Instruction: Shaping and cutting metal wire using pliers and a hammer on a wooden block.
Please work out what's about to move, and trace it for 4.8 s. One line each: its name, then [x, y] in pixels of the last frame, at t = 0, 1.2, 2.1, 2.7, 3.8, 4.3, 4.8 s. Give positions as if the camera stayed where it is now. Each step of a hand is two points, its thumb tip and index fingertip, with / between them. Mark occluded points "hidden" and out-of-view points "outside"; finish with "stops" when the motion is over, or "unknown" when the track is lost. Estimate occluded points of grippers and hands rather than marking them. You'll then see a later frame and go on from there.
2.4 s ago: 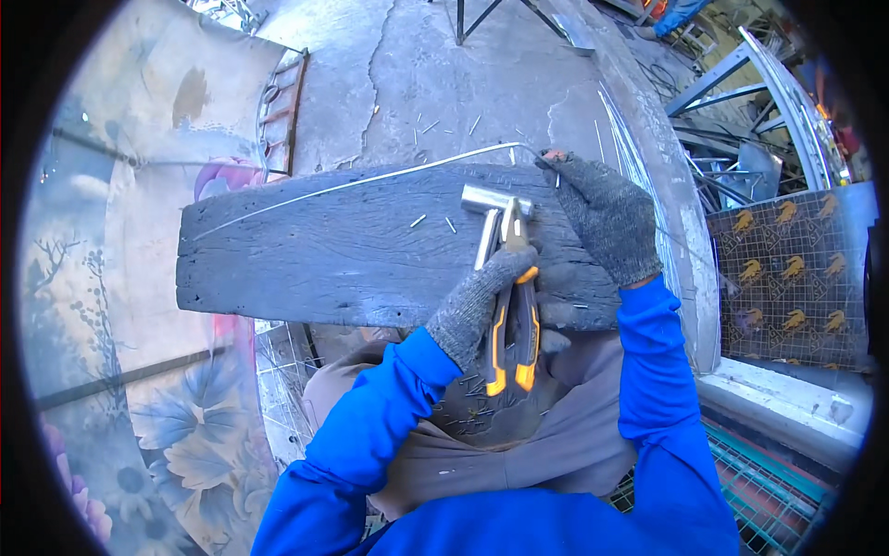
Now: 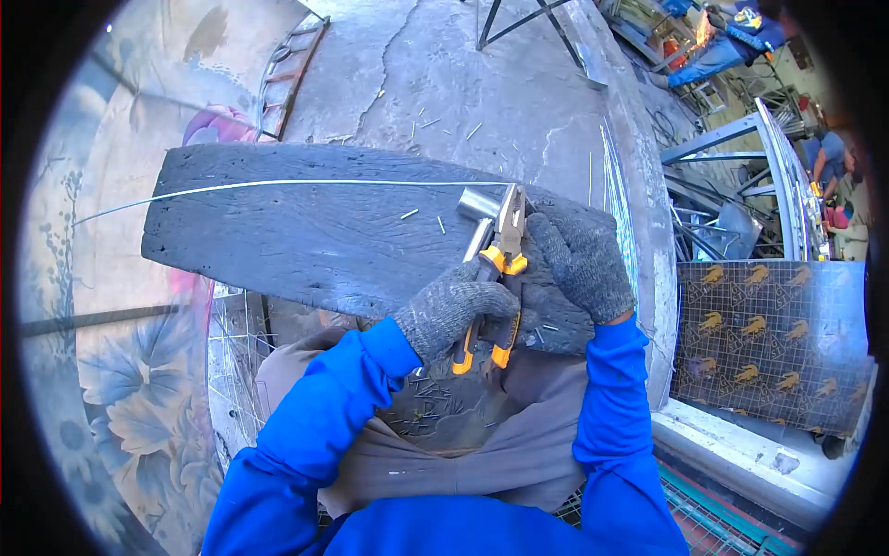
pliers with orange and black handles: [503, 264] [496, 263] [462, 246] [509, 287] [532, 311] [525, 296] [521, 307]
long bent metal wire: [465, 183] [471, 182] [499, 172] [502, 182] [493, 223] [491, 201] [507, 221]
left hand: [512, 304]/[524, 280] [513, 299]/[515, 294] [483, 276]/[484, 270] [514, 332]/[511, 331] [523, 345]/[537, 330] [517, 329]/[523, 319] [524, 354]/[529, 336]
right hand: [538, 231]/[536, 211] [539, 236]/[532, 212] [544, 225]/[545, 203] [547, 243]/[545, 203] [560, 230]/[556, 237] [572, 232]/[561, 228] [582, 233]/[561, 240]

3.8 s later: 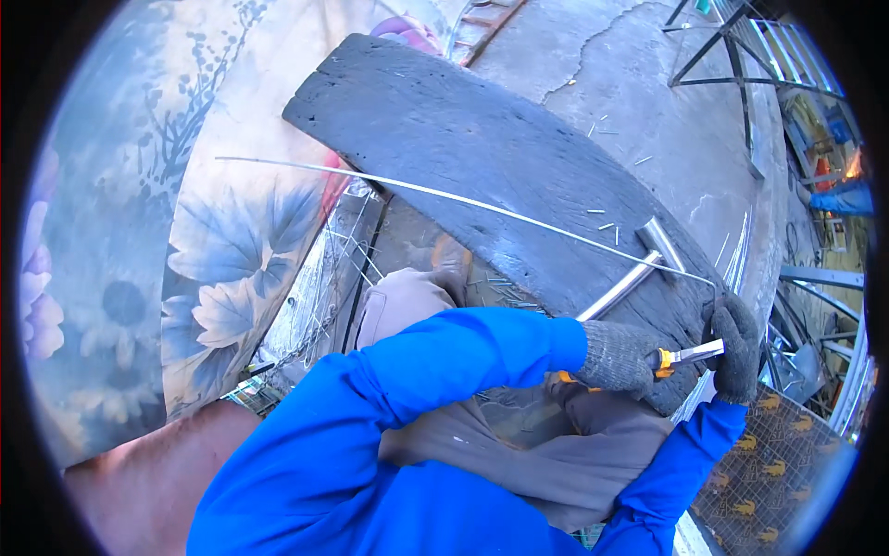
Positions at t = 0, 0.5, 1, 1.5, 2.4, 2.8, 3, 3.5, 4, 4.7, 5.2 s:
pliers with orange and black handles: [658, 363] [660, 346] [661, 357] [666, 345] [663, 355] [665, 355] [666, 358] [660, 350] [656, 348] [656, 321] [654, 298]
long bent metal wire: [667, 270] [676, 251] [679, 275] [673, 215] [688, 244] [692, 244] [712, 236] [705, 243] [713, 258] [682, 214] [672, 188]
left hand: [640, 388]/[651, 380] [641, 371]/[645, 365] [647, 398]/[650, 384] [649, 396]/[638, 387] [642, 400]/[639, 386] [645, 399]/[643, 386] [642, 399]/[639, 386] [647, 390]/[631, 383] [636, 385]/[648, 375] [655, 355]/[649, 365] [650, 333]/[648, 331]
right hand: [716, 310]/[706, 311] [727, 317]/[714, 306] [733, 322]/[708, 316] [712, 319]/[705, 295] [726, 331]/[707, 306] [724, 331]/[706, 307] [731, 324]/[713, 305] [720, 322]/[703, 305] [718, 327]/[699, 310] [704, 293]/[716, 263] [707, 282]/[711, 266]

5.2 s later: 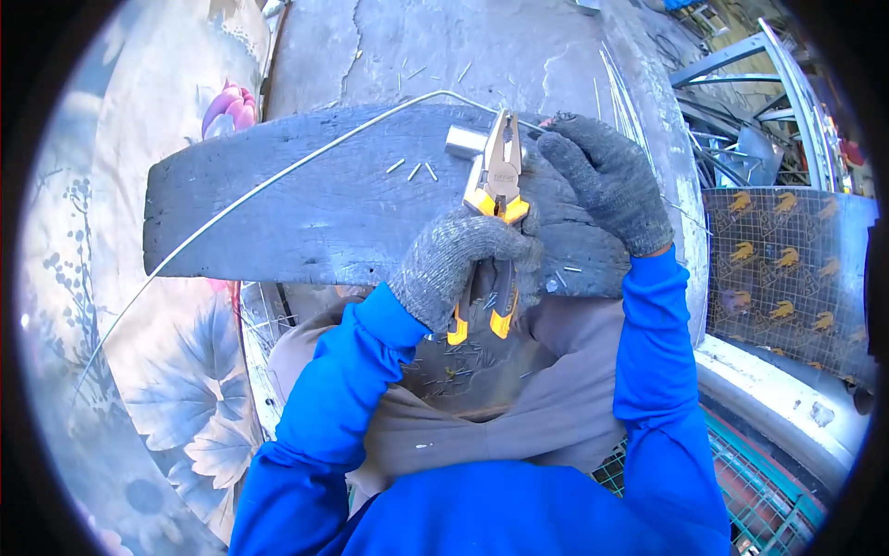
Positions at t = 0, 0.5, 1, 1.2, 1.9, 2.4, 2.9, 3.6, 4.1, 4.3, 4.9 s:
pliers with orange and black handles: [496, 211] [502, 214] [505, 213] [505, 212] [504, 211] [504, 211] [501, 214] [504, 206] [511, 224] [519, 234] [520, 223]
long bent metal wire: [444, 93] [443, 89] [447, 89] [446, 92] [445, 93] [449, 92] [448, 92] [453, 77] [455, 80] [454, 101] [462, 101]
left hand: [514, 249]/[516, 246] [502, 261]/[513, 260] [507, 258]/[512, 262] [505, 275]/[516, 256] [506, 262]/[514, 252] [509, 261]/[516, 262] [515, 255]/[528, 243] [531, 242]/[532, 226] [548, 250]/[540, 237] [558, 260]/[560, 257] [558, 248]/[553, 245]
right hand: [550, 151]/[550, 131] [549, 142]/[556, 127] [554, 144]/[562, 127] [556, 144]/[564, 127] [554, 145]/[562, 129] [556, 146]/[563, 128] [557, 147]/[562, 128] [564, 143]/[558, 124] [570, 150]/[568, 137] [574, 157]/[568, 147] [570, 156]/[569, 137]

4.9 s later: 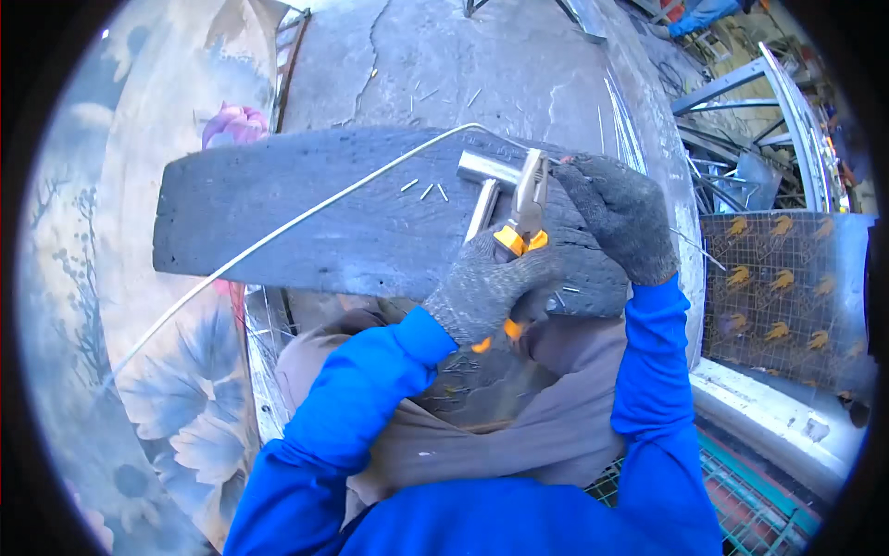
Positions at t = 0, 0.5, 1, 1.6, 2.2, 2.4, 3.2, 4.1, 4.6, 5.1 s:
pliers with orange and black handles: [520, 242] [526, 249] [545, 272] [543, 270] [551, 283] [541, 278] [531, 281] [529, 281] [471, 299] [475, 298]
long bent metal wire: [472, 125] [469, 118] [474, 122] [496, 77] [489, 89] [493, 85] [503, 93] [523, 157] [493, 187] [477, 228]
left hand: [554, 266]/[550, 264] [566, 264]/[569, 268] [584, 305]/[596, 307] [577, 295]/[553, 298] [569, 313]/[555, 293] [565, 306]/[553, 280] [537, 306]/[524, 295] [542, 318]/[543, 286] [493, 313]/[493, 299] [497, 309]/[498, 294]
right hand: [569, 181]/[568, 163] [559, 186]/[558, 173] [569, 199]/[561, 186] [571, 169]/[584, 143] [566, 182]/[567, 144] [571, 164]/[569, 133] [590, 155]/[580, 138] [603, 258]/[607, 226] [547, 271]/[547, 235] [537, 273]/[533, 250]

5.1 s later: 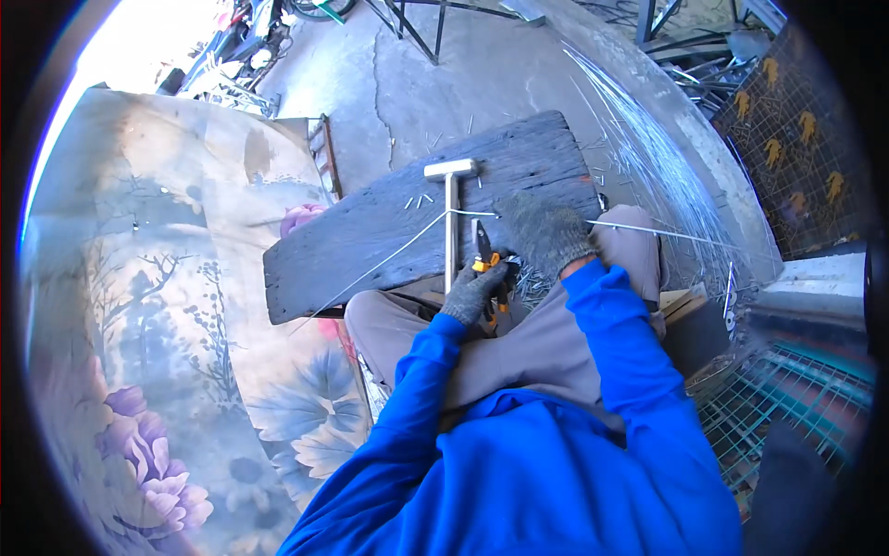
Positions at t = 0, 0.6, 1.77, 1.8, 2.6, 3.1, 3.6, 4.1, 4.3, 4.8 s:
pliers with orange and black handles: [486, 264] [500, 257] [478, 274] [478, 275] [494, 279] [437, 304] [438, 309] [446, 312] [449, 326] [453, 323]
long bent metal wire: [450, 211] [443, 212] [500, 278] [502, 278] [466, 293] [415, 307] [416, 320] [461, 289] [474, 300] [464, 292]
left hand: [503, 265]/[508, 257] [515, 262]/[522, 261] [503, 276]/[496, 267] [502, 277]/[494, 269] [512, 291]/[513, 282] [454, 297]/[465, 293] [454, 297]/[463, 296] [440, 282]/[446, 282] [442, 297]/[447, 295] [445, 293]/[455, 295]
right hand: [511, 223]/[503, 210] [523, 199]/[517, 180] [546, 249]/[550, 239] [547, 246]/[551, 237] [568, 230]/[563, 237] [571, 221]/[560, 213] [589, 237]/[584, 220] [685, 238]/[616, 196] [729, 251]/[679, 208] [501, 291]/[502, 275]

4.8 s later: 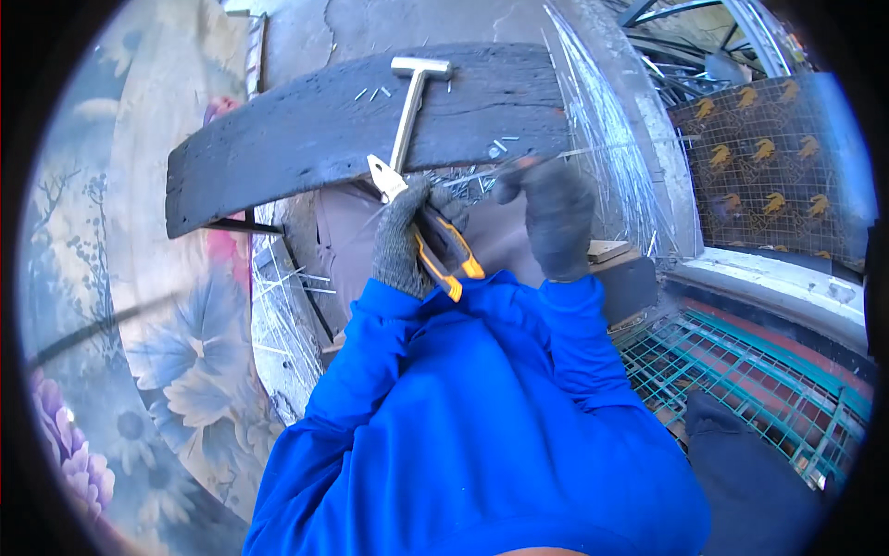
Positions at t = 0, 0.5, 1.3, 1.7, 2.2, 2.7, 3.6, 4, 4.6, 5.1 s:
pliers with orange and black handles: [420, 222] [382, 231] [405, 245] [443, 263] [442, 264] [437, 264] [434, 267] [427, 249] [436, 260] [422, 251]
long bent metal wire: [451, 182] [405, 202] [376, 153] [374, 156] [366, 175] [363, 177] [342, 196] [339, 188] [334, 156] [357, 170]
left hand: [417, 185]/[427, 189] [378, 198]/[393, 193] [422, 254]/[433, 223] [450, 295]/[477, 250] [446, 302]/[480, 265] [439, 304]/[475, 273] [460, 279]/[466, 289] [460, 248]/[453, 261] [466, 273]/[475, 281] [457, 263]/[463, 262]
right hand: [519, 179]/[508, 167] [506, 223]/[501, 188] [518, 210]/[519, 192] [525, 219]/[514, 200] [519, 226]/[505, 207] [526, 244]/[507, 226] [496, 232]/[481, 201] [506, 227]/[489, 202] [496, 219]/[483, 200] [503, 218]/[495, 187]

